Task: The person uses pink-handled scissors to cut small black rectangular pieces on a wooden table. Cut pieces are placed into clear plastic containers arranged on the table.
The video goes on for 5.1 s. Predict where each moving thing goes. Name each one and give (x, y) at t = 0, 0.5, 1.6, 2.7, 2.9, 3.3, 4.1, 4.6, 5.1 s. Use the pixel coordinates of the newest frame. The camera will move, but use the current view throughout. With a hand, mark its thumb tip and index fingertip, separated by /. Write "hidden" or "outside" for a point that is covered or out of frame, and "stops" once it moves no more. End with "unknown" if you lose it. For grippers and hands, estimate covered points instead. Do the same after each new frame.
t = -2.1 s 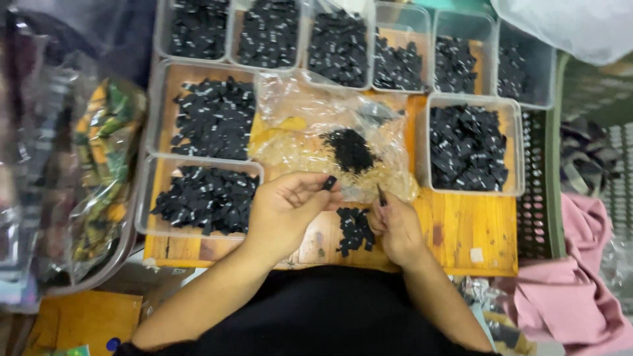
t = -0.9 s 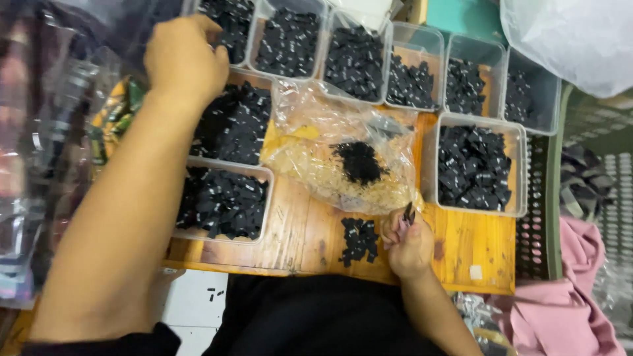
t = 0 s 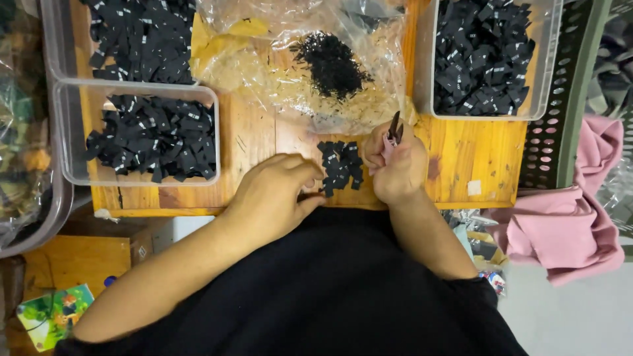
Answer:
pink-handled scissors: (393, 136) (378, 159) (386, 126) (382, 144) (377, 147) (384, 140) (377, 144) (368, 142) (342, 146)
small black label: hidden hidden (338, 130) (339, 148) (341, 149) (339, 137) (335, 145) (331, 134) (323, 129)
left hand: (320, 198)/(321, 179) (314, 170)/(315, 162) (324, 157)/(333, 117) (335, 158)/(335, 154) (336, 155)/(339, 148) (336, 147)/(336, 129) (328, 145)/(333, 138) (322, 138)/(328, 127) (315, 132)/(319, 123)
right hand: (410, 140)/(373, 148) (342, 181)/(371, 151) (345, 136)/(345, 131) (345, 152)/(347, 139) (342, 156)/(343, 146) (343, 147)/(344, 142) (342, 146)/(340, 138) (344, 139)/(336, 131) (343, 147)/(333, 142)

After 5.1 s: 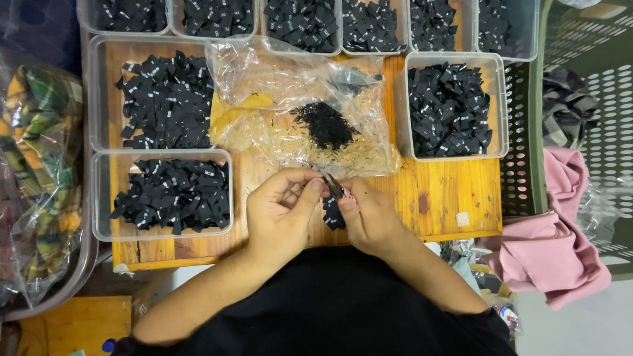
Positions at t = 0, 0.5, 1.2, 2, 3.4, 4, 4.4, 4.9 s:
pink-handled scissors: (340, 192) (341, 194) (339, 194) (336, 192) (339, 174) (359, 175) stops
small black label: (323, 179) (325, 185) (326, 185) (324, 182) (329, 168) (323, 172) (322, 173) (300, 185)
left hand: (316, 182)/(320, 174) (318, 189)/(321, 182) (321, 187)/(324, 182) (319, 184)/(322, 177) (324, 170)/(327, 165) (300, 176)/(323, 164) (300, 179)/(323, 166) (297, 193)/(301, 176)
right hand: (341, 193)/(332, 189) (341, 201)/(333, 194) (345, 198)/(334, 197) (340, 193)/(332, 195) (349, 176)/(341, 191) (372, 173)/(355, 198) stops

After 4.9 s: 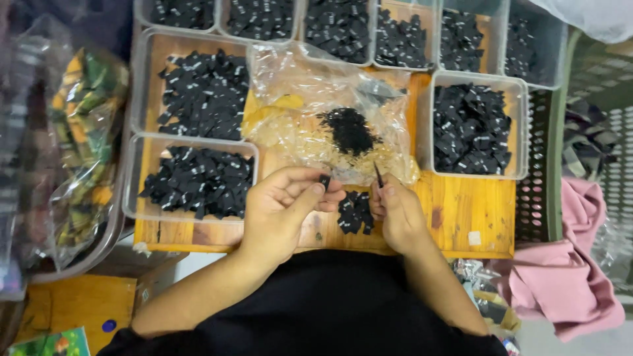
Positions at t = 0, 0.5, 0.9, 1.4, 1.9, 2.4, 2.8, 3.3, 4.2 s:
pink-handled scissors: (381, 183) (380, 182) (387, 182) (393, 186) (391, 185) (386, 196) (388, 191) (361, 198) (356, 198)
small black label: hidden hidden hidden (343, 198) (350, 199) (354, 197) (355, 188) (348, 189) (347, 189)
left hand: (320, 188)/(326, 173) (226, 180)/(223, 168) (333, 211)/(337, 208) (345, 213)/(348, 210) (347, 201)/(351, 196) (347, 201)/(352, 196) (349, 190)/(353, 180) (341, 188)/(345, 180) (343, 188)/(347, 186)
right hand: (391, 181)/(373, 201) (389, 181)/(371, 202) (397, 181)/(376, 199) (401, 184)/(381, 201) (399, 186)/(377, 202) (359, 201)/(359, 196) (364, 191)/(362, 180) (364, 199)/(352, 201) (361, 200)/(352, 206)

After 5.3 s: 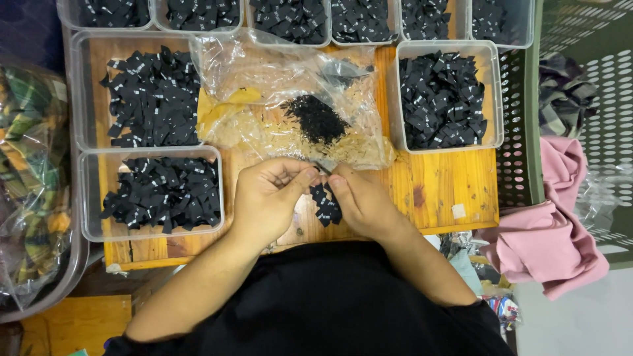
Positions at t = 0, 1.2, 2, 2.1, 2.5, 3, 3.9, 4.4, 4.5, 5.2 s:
pink-handled scissors: (328, 173) (356, 172) (364, 175) (363, 175) (361, 177) (344, 179) (332, 182) (329, 174) stops
small black label: (318, 169) (320, 164) (330, 182) (329, 181) (330, 183) (321, 171) (320, 175) (318, 167) stops
left hand: (312, 168)/(315, 165) (316, 172)/(317, 149) (325, 185)/(323, 175) (324, 185)/(321, 175) (329, 185)/(329, 173) (315, 177)/(320, 167) (314, 175)/(318, 169) (312, 168)/(316, 165) stops
right hand: (336, 173)/(333, 190) (328, 177)/(326, 171) (337, 184)/(332, 176) (335, 186)/(333, 177) (332, 186)/(332, 182) (356, 180)/(335, 191) (338, 185)/(330, 186) (337, 178)/(332, 185) (335, 178)/(331, 186) (344, 178)/(334, 188)

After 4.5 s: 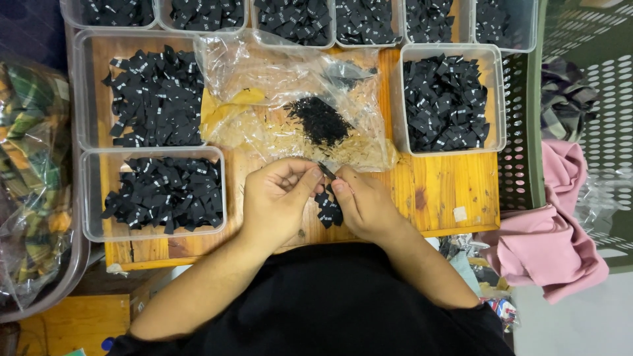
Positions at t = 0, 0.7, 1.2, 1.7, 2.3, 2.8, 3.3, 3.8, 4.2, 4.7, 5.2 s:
pink-handled scissors: (332, 176) (336, 177) (335, 180) (334, 178) (357, 168) (359, 172) (340, 191) (322, 202) (338, 192) (355, 186) (357, 188)
left hand: (317, 171)/(319, 168) (319, 172)/(323, 169) (317, 176)/(321, 171) (317, 176)/(322, 174) (306, 178)/(315, 170) (262, 186)/(270, 181) (194, 182)/(186, 169) (245, 220)/(242, 208) (266, 227)/(269, 216) (319, 203)/(312, 201) (320, 207)/(309, 204)
right hand: (338, 180)/(334, 188) (347, 180)/(336, 190) (342, 182)/(335, 188) (339, 183)/(336, 188) (368, 168)/(351, 187) (365, 173)/(350, 191) (333, 199)/(328, 190) (323, 205)/(317, 194) (329, 199)/(332, 191) (343, 189)/(342, 179) (343, 192)/(342, 184)

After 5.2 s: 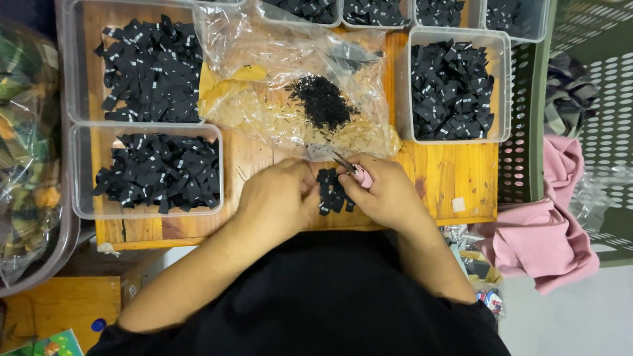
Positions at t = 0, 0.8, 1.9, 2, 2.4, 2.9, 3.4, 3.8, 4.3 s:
pink-handled scissors: (357, 172) (357, 175) (376, 169) (377, 167) (373, 167) (370, 167) (369, 166) stops
left hand: (319, 190)/(308, 188) (324, 191)/(324, 186) (325, 173)/(324, 167) (323, 179)/(325, 171) (328, 186)/(334, 165) (335, 181)/(337, 166) (333, 183)/(335, 172) stops

